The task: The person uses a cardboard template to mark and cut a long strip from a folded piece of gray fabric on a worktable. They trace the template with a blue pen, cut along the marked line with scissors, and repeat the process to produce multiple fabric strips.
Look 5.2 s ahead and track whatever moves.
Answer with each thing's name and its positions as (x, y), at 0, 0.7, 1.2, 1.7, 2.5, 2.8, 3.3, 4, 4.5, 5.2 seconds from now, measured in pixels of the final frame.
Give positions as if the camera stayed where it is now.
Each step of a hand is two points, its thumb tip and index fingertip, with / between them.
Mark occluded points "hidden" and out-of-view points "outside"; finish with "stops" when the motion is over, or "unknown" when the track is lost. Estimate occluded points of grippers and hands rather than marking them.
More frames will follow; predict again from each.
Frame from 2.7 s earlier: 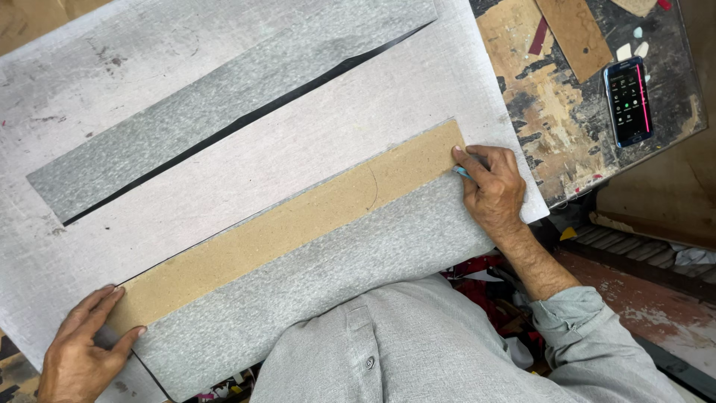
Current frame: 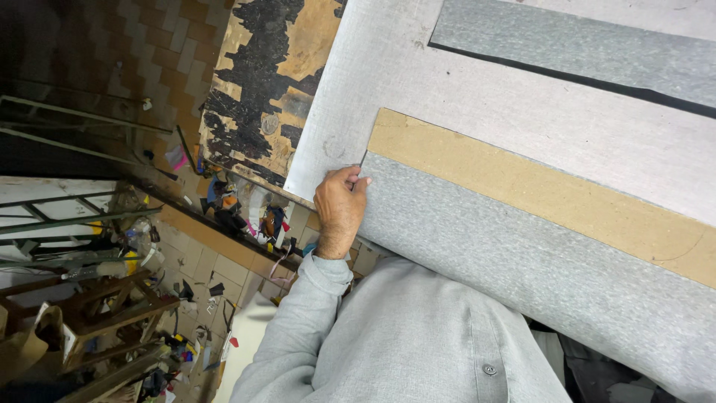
long cardboard template: (559, 199) (571, 201) (580, 203) (591, 207) (556, 208) (570, 209) (586, 215) (527, 186) (549, 193) (600, 216)
large folded gray fabric: (537, 263) (556, 267) (550, 262) (532, 269) stops
blue utility knife: hidden hidden hidden outside outside outside (586, 246) (369, 155) (455, 191) (602, 254)
left hand: (368, 181)/(358, 170) (365, 165)/(359, 171) (368, 161)/(401, 118) (377, 155)/(397, 124) (368, 162)/(388, 128) (376, 166)/(400, 131) (377, 149)/(421, 133) (399, 138)/(427, 140) (397, 139)/(427, 142) (552, 191)/(620, 211)

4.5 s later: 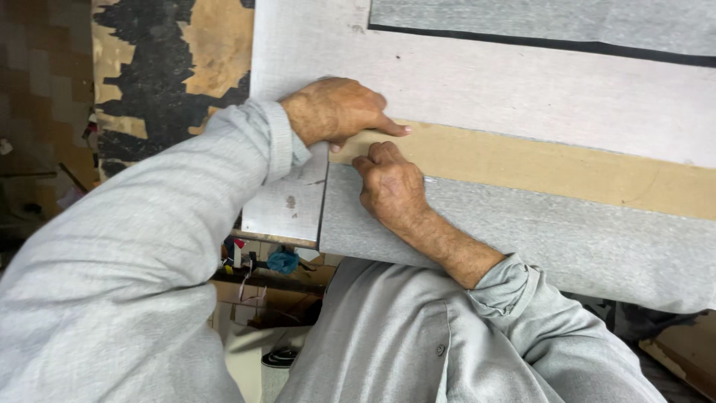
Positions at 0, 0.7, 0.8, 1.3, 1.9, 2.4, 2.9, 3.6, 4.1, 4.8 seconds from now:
long cardboard template: (537, 166) (584, 173) (563, 171) (572, 174) (583, 175) (680, 17) (666, 33) stops
large folded gray fabric: (526, 229) (526, 229) (526, 229) (526, 229) (526, 229) (526, 229) (531, 234) (521, 237) (568, 197) (550, 191)
blue utility knife: (439, 183) (582, 208) (605, 211) outside outside outside outside outside outside outside
gray fabric strip: hidden hidden hidden hidden (529, 156) (551, 116) (577, 69) hidden hidden hidden
left hand: (364, 140)/(396, 135) (531, 159)/(594, 164) (528, 154)/(589, 161) (537, 152)/(590, 161) (383, 167)/(388, 121) (418, 27)/outside (355, 196)/(314, 163) (309, 199)/(316, 213) (369, 83)/(368, 80) (368, 91)/(367, 86)
right hand: (375, 176)/(358, 162) (539, 200)/(525, 190) (564, 204)/(550, 194) outside outside outside outside outside outside outside

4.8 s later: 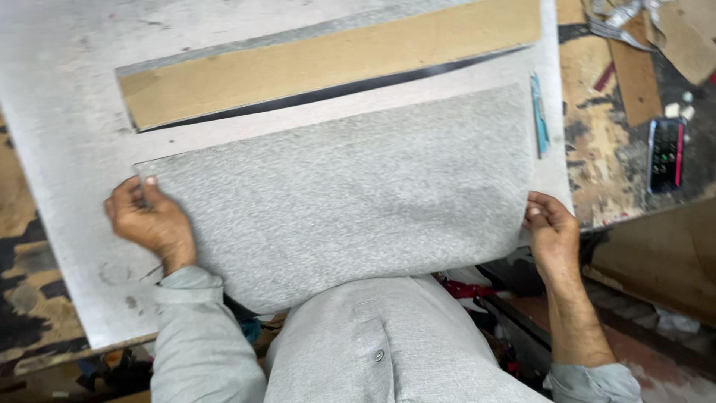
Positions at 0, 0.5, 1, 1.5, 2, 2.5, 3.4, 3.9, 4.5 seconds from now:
large folded gray fabric: (347, 199) (334, 199) (336, 190) (338, 191) (339, 187) (336, 197) (336, 196) (338, 198) (331, 196)
right hand: (530, 204)/(524, 193) (501, 239)/(510, 223) (497, 225)/(502, 221) (495, 232)/(513, 225) (500, 225)/(504, 226) (545, 226)/(549, 231) (526, 265)/(524, 263) (501, 260)/(507, 258) (504, 261)/(507, 252)

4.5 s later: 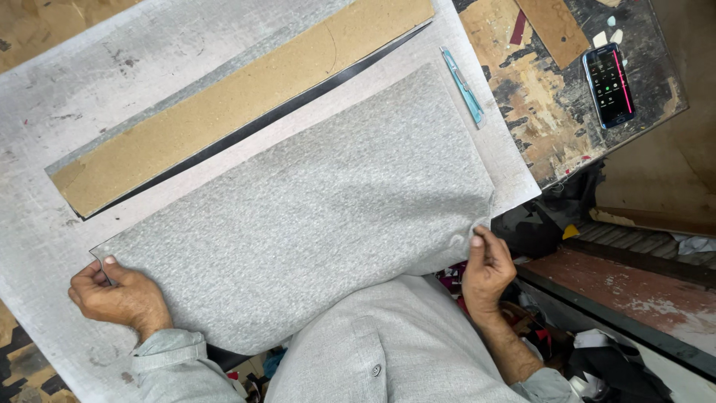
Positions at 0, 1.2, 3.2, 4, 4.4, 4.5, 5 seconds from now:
large folded gray fabric: (296, 218) (311, 215) (270, 315) (290, 236) (307, 215) (291, 213) (265, 220)
left hand: (104, 264)/(102, 263) (105, 259)/(99, 261) outside (74, 252)/(69, 259) (62, 253)/(52, 259) (61, 252)/(46, 257) (251, 351)/(219, 367)
right hand: (474, 236)/(475, 226) (503, 230)/(499, 235) (509, 217)/(513, 220) (404, 127)/(432, 90) (179, 278)/(147, 230) (157, 293)/(120, 250) (153, 295)/(114, 254)

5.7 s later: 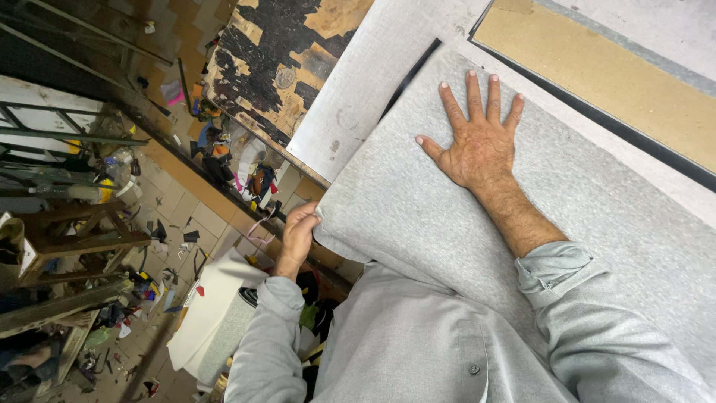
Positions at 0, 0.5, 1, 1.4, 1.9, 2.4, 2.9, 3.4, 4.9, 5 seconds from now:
large folded gray fabric: (548, 213) (552, 196) (556, 198) (557, 199) (546, 211) (559, 247) (578, 253) (607, 263) (589, 232) (591, 232)
left hand: (325, 210)/(339, 197) (357, 208)/(356, 190) (338, 202)/(341, 201) (304, 172)/(305, 185) (329, 186)/(321, 179) (445, 141)/(440, 93) (452, 154)/(430, 90) (477, 111)/(474, 57) (469, 109)/(465, 54) (469, 101)/(466, 51)
right hand: (420, 142)/(444, 89) (420, 141)/(444, 88) (419, 142)/(443, 89) (419, 141)/(443, 88) (416, 141)/(440, 87) (429, 145)/(470, 91) (687, 294)/outside (696, 296)/outside outside outside

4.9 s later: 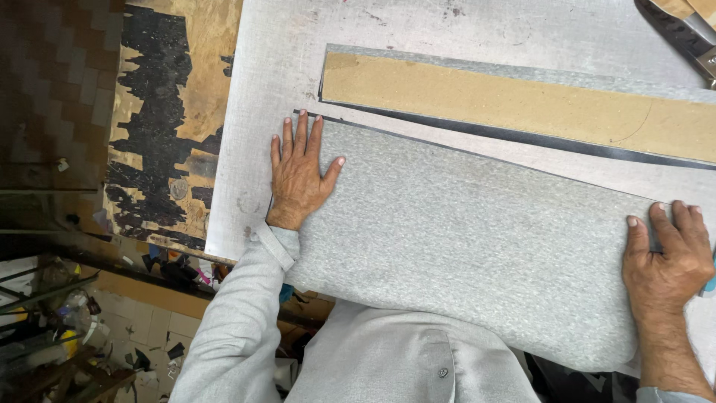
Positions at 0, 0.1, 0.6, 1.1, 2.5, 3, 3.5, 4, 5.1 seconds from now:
long cardboard template: (526, 104) (526, 104) (526, 104) (526, 104) (519, 100) (540, 102) (400, 186) (420, 185) (486, 187)
large folded gray fabric: (464, 237) (464, 237) (469, 254) (464, 255) (470, 244) stops
left hand: (344, 158)/(319, 116) (340, 152)/(319, 114) (321, 125)/(317, 109) (311, 113)/(308, 108) (326, 139)/(319, 111) (318, 135)/(311, 110) (277, 114)/(287, 103) (271, 136)/(272, 126) (309, 165)/(295, 117)
right hand: (638, 226)/(658, 213) (639, 226)/(658, 212) (638, 224)/(661, 212) (638, 225)/(660, 211) (597, 149)/(619, 100) (640, 174)/(658, 122) (514, 246)/(543, 212) (606, 260)/(651, 244) (650, 262)/(660, 248)

